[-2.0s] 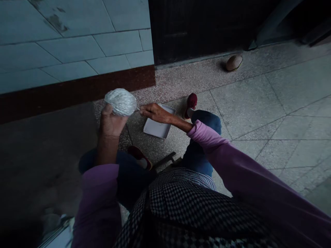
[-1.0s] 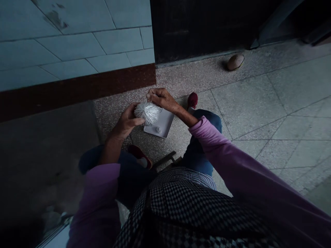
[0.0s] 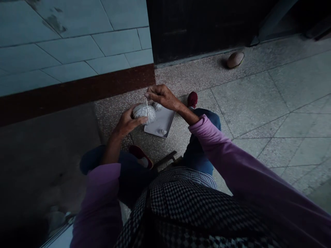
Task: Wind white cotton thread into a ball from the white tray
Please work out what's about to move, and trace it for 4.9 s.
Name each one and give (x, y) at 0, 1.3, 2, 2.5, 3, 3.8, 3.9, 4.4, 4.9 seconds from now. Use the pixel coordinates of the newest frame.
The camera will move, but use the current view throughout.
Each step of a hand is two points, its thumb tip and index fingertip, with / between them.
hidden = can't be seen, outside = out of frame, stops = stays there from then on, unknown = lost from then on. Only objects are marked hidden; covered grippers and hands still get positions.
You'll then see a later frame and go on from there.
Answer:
large ball of white cotton thread: (144, 114) (146, 118) (131, 107) (144, 119) (127, 100) (135, 110) (127, 105) (137, 109) (136, 111)
left hand: (148, 117)/(142, 106) (147, 117)/(147, 117) (139, 108)/(128, 105) (142, 121)/(145, 113) (127, 100)/(124, 98) (128, 113)/(133, 101) (123, 109)/(126, 96) (140, 110)/(131, 103) (130, 114)/(133, 102)
right hand: (135, 90)/(150, 101) (132, 98)/(150, 105) (132, 103)/(145, 113) (134, 96)/(150, 105) (132, 116)/(144, 120) (131, 100)/(147, 107) (131, 106)/(145, 111) (134, 96)/(147, 107) (132, 101)/(147, 108)

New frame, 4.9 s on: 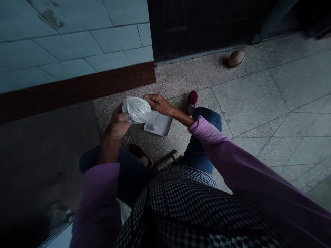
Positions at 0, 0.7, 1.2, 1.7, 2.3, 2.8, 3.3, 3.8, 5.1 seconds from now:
large ball of white cotton thread: (136, 110) (141, 113) (134, 107) (130, 104) (139, 110) (132, 105) (139, 114) (118, 83) (137, 94)
left hand: (130, 113)/(133, 100) (145, 117)/(140, 105) (128, 111)/(127, 98) (137, 108)/(127, 98) (135, 113)/(137, 103) (138, 108)/(127, 97) (136, 122)/(139, 103) (116, 88)/(108, 67) (136, 99)/(133, 90)
right hand: (132, 99)/(147, 107) (133, 97)/(150, 105) (131, 96)/(146, 106) (131, 104)/(148, 112) (131, 93)/(149, 105) (132, 110)/(147, 114) (130, 90)/(149, 101) unknown

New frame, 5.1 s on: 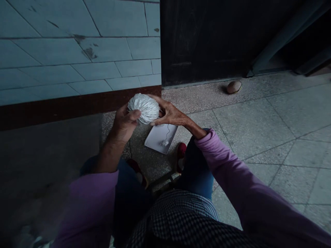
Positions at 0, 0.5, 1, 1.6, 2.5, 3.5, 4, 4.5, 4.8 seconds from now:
large ball of white cotton thread: (143, 109) (135, 102) (135, 102) (135, 102) (151, 117) (146, 115) (133, 105) (134, 107) (148, 118)
left hand: (141, 111)/(141, 105) (131, 99)/(132, 96) unknown
right hand: (145, 126)/(140, 99) (148, 117)/(149, 122) (149, 96)/(153, 105) (146, 105)/(151, 112) (142, 95)/(155, 106) (142, 94)/(153, 107) (143, 110)/(147, 117) (136, 109)/(149, 116) (138, 94)/(153, 105)

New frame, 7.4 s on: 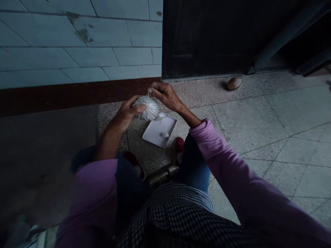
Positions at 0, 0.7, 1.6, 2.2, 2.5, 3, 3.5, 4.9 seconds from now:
large ball of white cotton thread: (146, 108) hidden (127, 95) (141, 105) (130, 96) (134, 99) (137, 104) (133, 97)
right hand: (138, 84)/(152, 96) (132, 98)/(143, 109) (129, 111)/(142, 117) (136, 81)/(152, 96) (134, 92)/(146, 103) (131, 99)/(144, 109) (136, 83)/(151, 97) (133, 96)/(146, 104)

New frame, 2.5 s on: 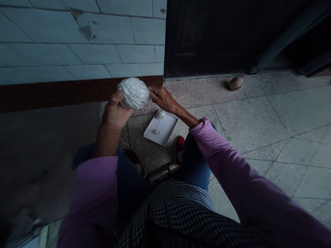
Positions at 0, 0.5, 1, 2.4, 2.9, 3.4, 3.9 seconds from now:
large ball of white cotton thread: (133, 93) (136, 96) (140, 101) (136, 94) (134, 94) (142, 102) (129, 91)
left hand: (124, 91)/(130, 86) (145, 96)/(132, 91) (131, 97)/(138, 94) (127, 97)/(131, 88) (144, 99)/(130, 87) (136, 105)/(141, 93) (136, 92)/(125, 83)
right hand: (137, 89)/(149, 100) (133, 95)/(146, 106) (139, 80)/(154, 95) (136, 93)/(148, 102) (133, 90)/(148, 100) (138, 82)/(156, 93) (135, 106)/(144, 111)

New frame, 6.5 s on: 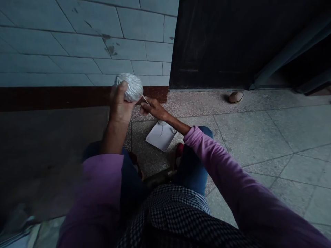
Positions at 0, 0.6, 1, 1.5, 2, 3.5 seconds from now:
large ball of white cotton thread: (129, 87) (155, 110) (145, 99) (145, 107) (152, 114) (144, 104)
left hand: (125, 83)/(122, 82) (157, 106)/(155, 104) (140, 95)/(146, 96) (150, 110)/(143, 101) (155, 118)/(154, 108) (142, 106)/(145, 100)

